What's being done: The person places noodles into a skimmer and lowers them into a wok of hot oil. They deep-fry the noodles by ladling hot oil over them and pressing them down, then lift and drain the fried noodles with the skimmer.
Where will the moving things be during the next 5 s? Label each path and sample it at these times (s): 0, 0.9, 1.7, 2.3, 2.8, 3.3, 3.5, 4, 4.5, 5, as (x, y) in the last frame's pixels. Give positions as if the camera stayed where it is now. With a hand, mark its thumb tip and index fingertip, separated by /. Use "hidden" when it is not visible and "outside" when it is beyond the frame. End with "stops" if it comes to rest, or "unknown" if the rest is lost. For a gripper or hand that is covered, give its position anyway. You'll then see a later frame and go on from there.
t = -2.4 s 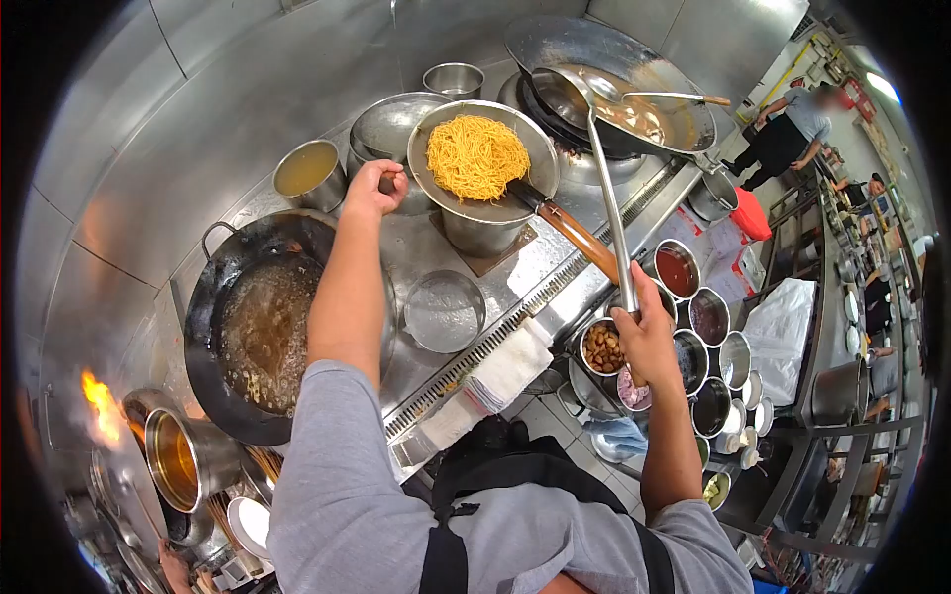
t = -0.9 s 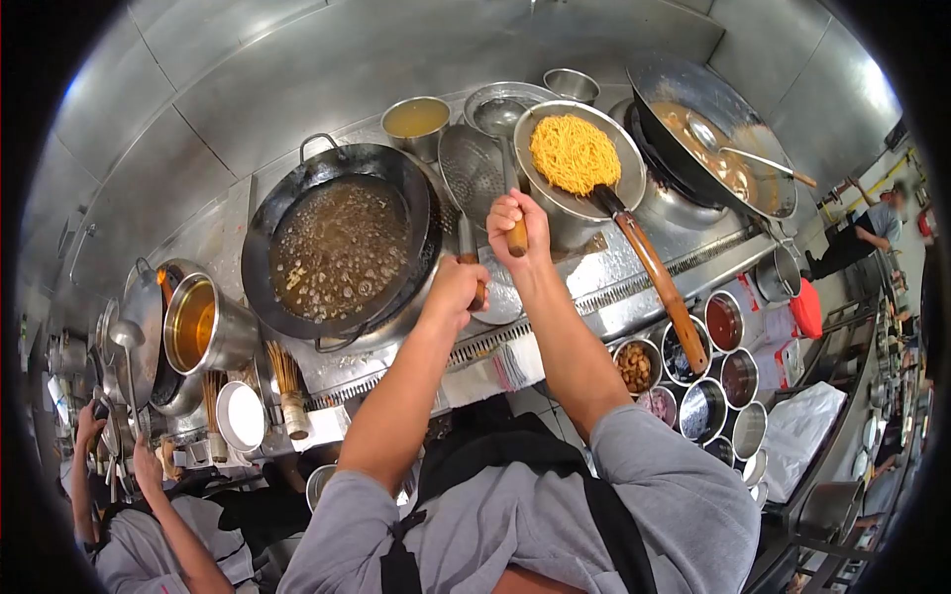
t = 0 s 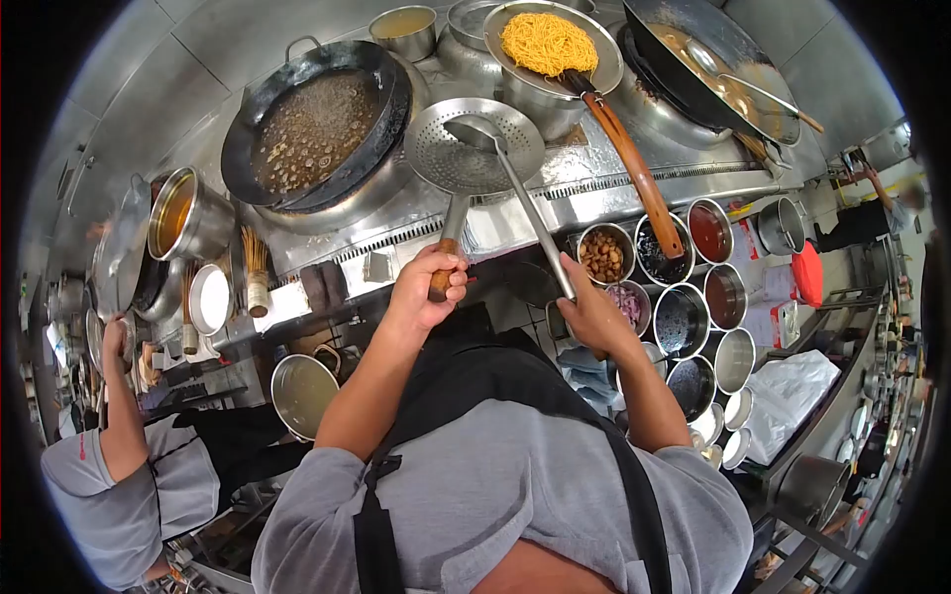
long steel ladle with wooden grip: (514, 181) (493, 186) hidden hidden (508, 218) (508, 218) (503, 209) (531, 188) (541, 141) (213, 151)
round steel bowl: hidden hidden outside outside (297, 519) (371, 420) (387, 352) (320, 308) (269, 271) outside
bunch of thin yellow noodles: hidden hidden outside outside (309, 485) (363, 371) (375, 303) (464, 138) (485, 153) (485, 153)
left hand: (453, 258)/(451, 247) (476, 253)/(473, 246) (308, 533)/(315, 529) outside (314, 515)/(311, 505) (351, 414)/(354, 401) (341, 358)/(342, 351) (463, 94)/(450, 95) (251, 317)/(254, 318) outside
right hand: (565, 302)/(570, 254) (553, 316)/(556, 267) (403, 347)/(387, 321) (368, 474)/(362, 461) (308, 501)/(303, 491) (371, 428)/(357, 413) (541, 325)/(541, 286) (563, 323)/(564, 292) (557, 303)/(564, 260) (225, 208)/(224, 185)

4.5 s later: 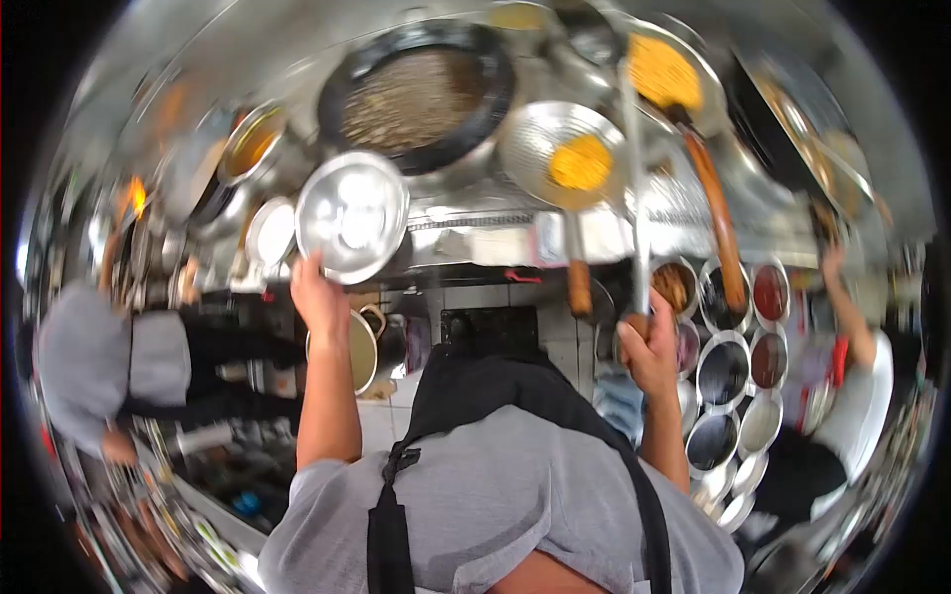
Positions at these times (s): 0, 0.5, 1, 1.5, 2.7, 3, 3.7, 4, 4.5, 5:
perforated steel skimmer with wooden handle: (565, 159) (565, 159) (565, 159) (565, 159) (569, 111) (567, 146) (574, 85) (556, 120) (557, 131) (553, 137)
long steel ladle with wooden grip: (636, 163) (311, 93) (287, 133) (564, 47) (704, 172) (637, 133) (635, 163) (644, 193) (582, 224) (570, 232)
round steel bowl: (352, 217) (314, 585) hidden hidden hidden hidden hidden hidden hidden hidden
bunch of thin yellow noodles: (580, 162) (580, 162) (580, 162) (580, 162) (568, 102) (554, 71) (570, 99) (561, 131) (553, 143) (538, 154)
left hand: (317, 258)/(319, 259) (330, 558)/(338, 573) (292, 469)/(303, 466) (461, 299)/(484, 303) (532, 309)/(527, 282) (528, 298)/(526, 274) (525, 287)/(533, 251) (515, 274)/(519, 245) stops
right hand: (623, 321)/(638, 282) (320, 145)/(322, 124) (280, 195)/(283, 166) (480, 218)/(499, 142) (676, 364)/(698, 313) (649, 346)/(687, 295) (648, 346)/(679, 299) (662, 392)/(690, 344) (625, 386)/(645, 335) (619, 395)/(638, 342)

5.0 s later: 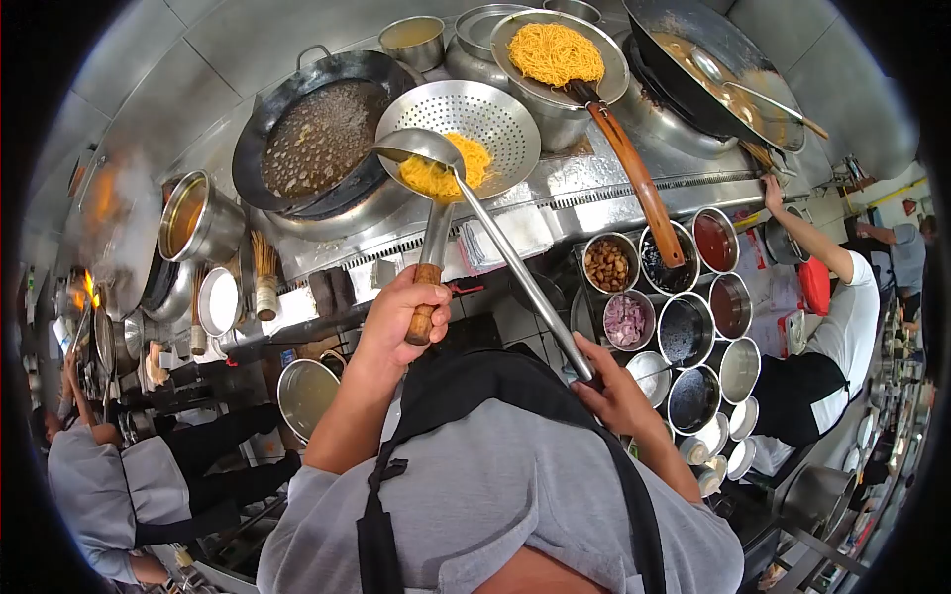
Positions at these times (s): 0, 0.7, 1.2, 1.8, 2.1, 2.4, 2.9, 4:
perforated steel skimmer with wooden handle: (456, 147) (455, 151) (452, 155) (447, 83) (444, 130) (447, 155) (315, 110) (245, 158)
long steel ladle with wooden grip: (495, 235) (549, 183) (542, 190) (691, 107) (596, 126) (562, 141) (517, 109) (180, 195)
bunch of thin yellow noodles: (449, 166) (478, 141) (469, 150) (439, 53) (446, 126) (443, 141) (330, 113) (260, 149)
left hand: (441, 293)/(442, 270) (439, 300)/(438, 277) (436, 303)/(432, 283) (428, 272)/(428, 239) (416, 316)/(415, 282) (416, 327)/(423, 297) (290, 226)/(299, 219) (258, 223)/(256, 226)
right hand: (576, 383)/(581, 327) (578, 331)/(594, 279) (567, 343)/(582, 293) (624, 333)/(669, 274) (604, 321)/(609, 260) (585, 317)/(593, 264) (538, 310)/(560, 250) (189, 242)/(201, 208)

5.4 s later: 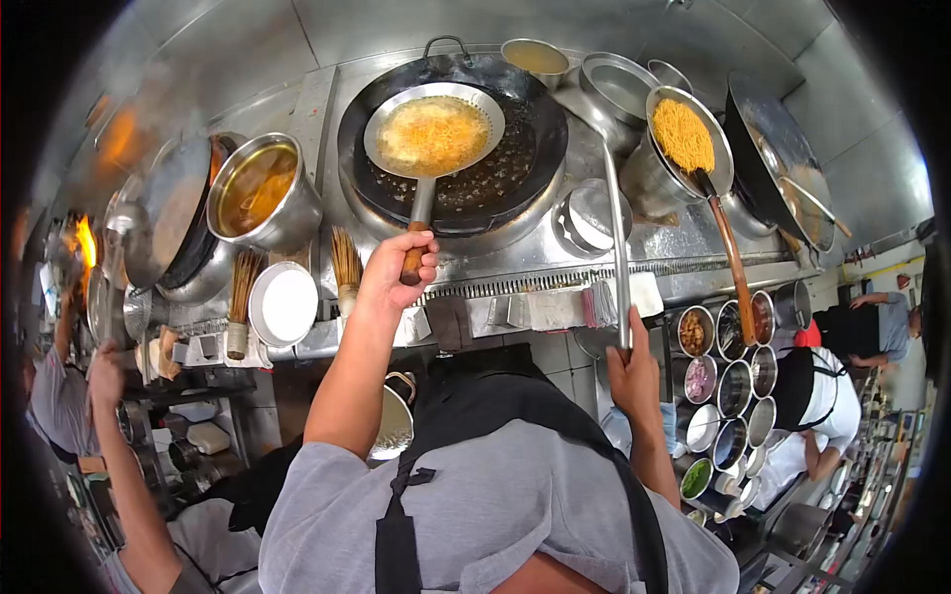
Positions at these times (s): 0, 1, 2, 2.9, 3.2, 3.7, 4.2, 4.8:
perforated steel skimmer with wooden handle: (434, 137) (486, 130) (475, 129) (451, 136) (432, 136) (433, 143) stops
long steel ladle with wooden grip: (614, 205) (606, 281) (606, 281) (629, 284) (617, 205) (491, 177) (505, 163) (483, 195)
bunch of thin yellow noodles: (434, 134) (488, 131) (478, 128) (453, 134) (429, 137) (432, 145) stops
right hand: (615, 351)/(636, 307) (566, 312)/(561, 321) (567, 315)/(564, 324) (633, 372)/(626, 366) (590, 368)/(593, 335) (536, 275)/(537, 237) (536, 268)/(545, 225) (532, 302)/(534, 259)

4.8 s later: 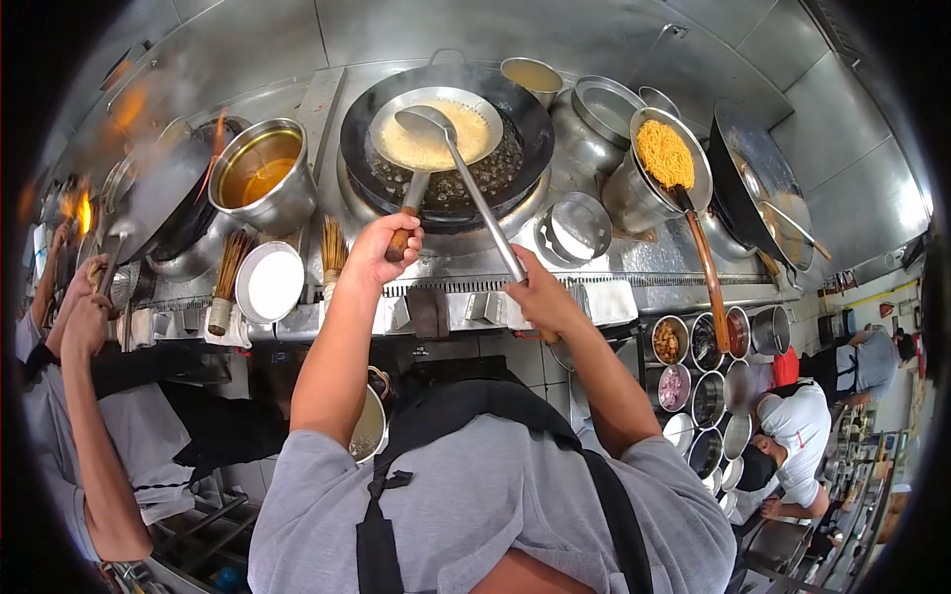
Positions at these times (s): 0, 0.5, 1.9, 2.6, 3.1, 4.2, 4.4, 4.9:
perforated steel skimmer with wooden handle: (435, 135) (437, 134) (426, 137) (427, 137) (436, 138) (462, 137) (454, 136) (447, 136)
long steel ladle with wooden grip: (471, 189) (510, 153) (465, 140) (480, 157) (499, 160) (516, 185) (499, 195) (497, 189)
bunch of thin yellow noodles: (435, 140) (439, 133) (422, 140) (431, 144) (438, 142) (459, 141) (458, 137) (445, 138)
right hand: (510, 287)/(514, 250) (529, 245)/(539, 208) (539, 212)/(526, 174) (562, 232)/(545, 194) (575, 263)/(568, 219) (557, 304)/(559, 261) (555, 322)/(553, 274) (547, 300)/(548, 258)

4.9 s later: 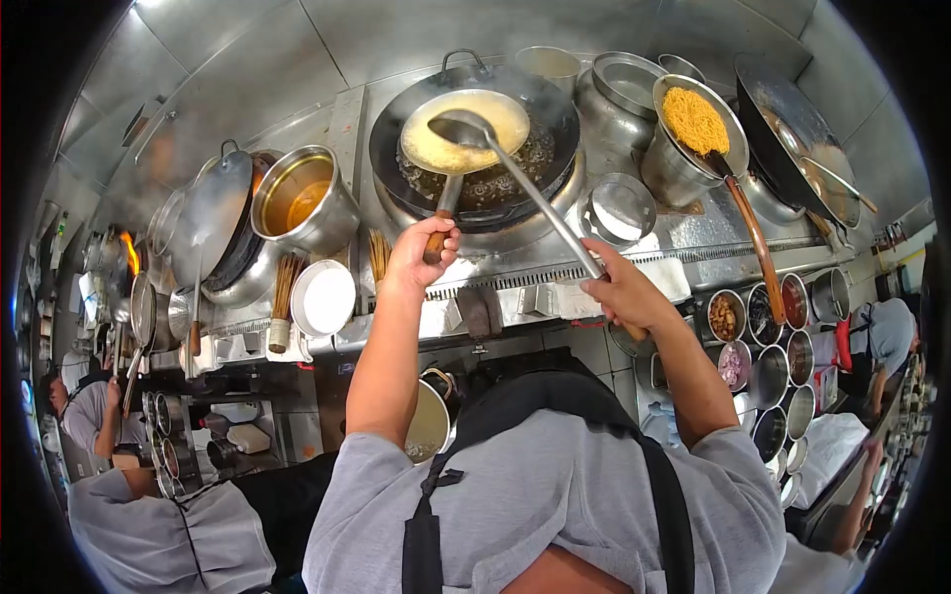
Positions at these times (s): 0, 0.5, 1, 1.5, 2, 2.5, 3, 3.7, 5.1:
perforated steel skimmer with wooden handle: (465, 138) (457, 138) (451, 139) (442, 142) (444, 143) (444, 142) (443, 143) (440, 145) (448, 140)
long steel ladle with wooden grip: (525, 181) (571, 157) (563, 155) (513, 147) (513, 165) (520, 167) (565, 122) (512, 158) (550, 137)
bunch of thin yellow noodles: (464, 140) (456, 135) (450, 136) (439, 140) (441, 142) (443, 141) (442, 140) (442, 154) (448, 137)
right hand: (587, 286)/(585, 244) (608, 257)/(615, 218) (593, 251)/(599, 215) (544, 230)/(550, 196) (546, 255)/(554, 220) (545, 268)/(556, 232) (680, 213)/(659, 164) (613, 245)/(599, 205) (597, 228)/(600, 187)

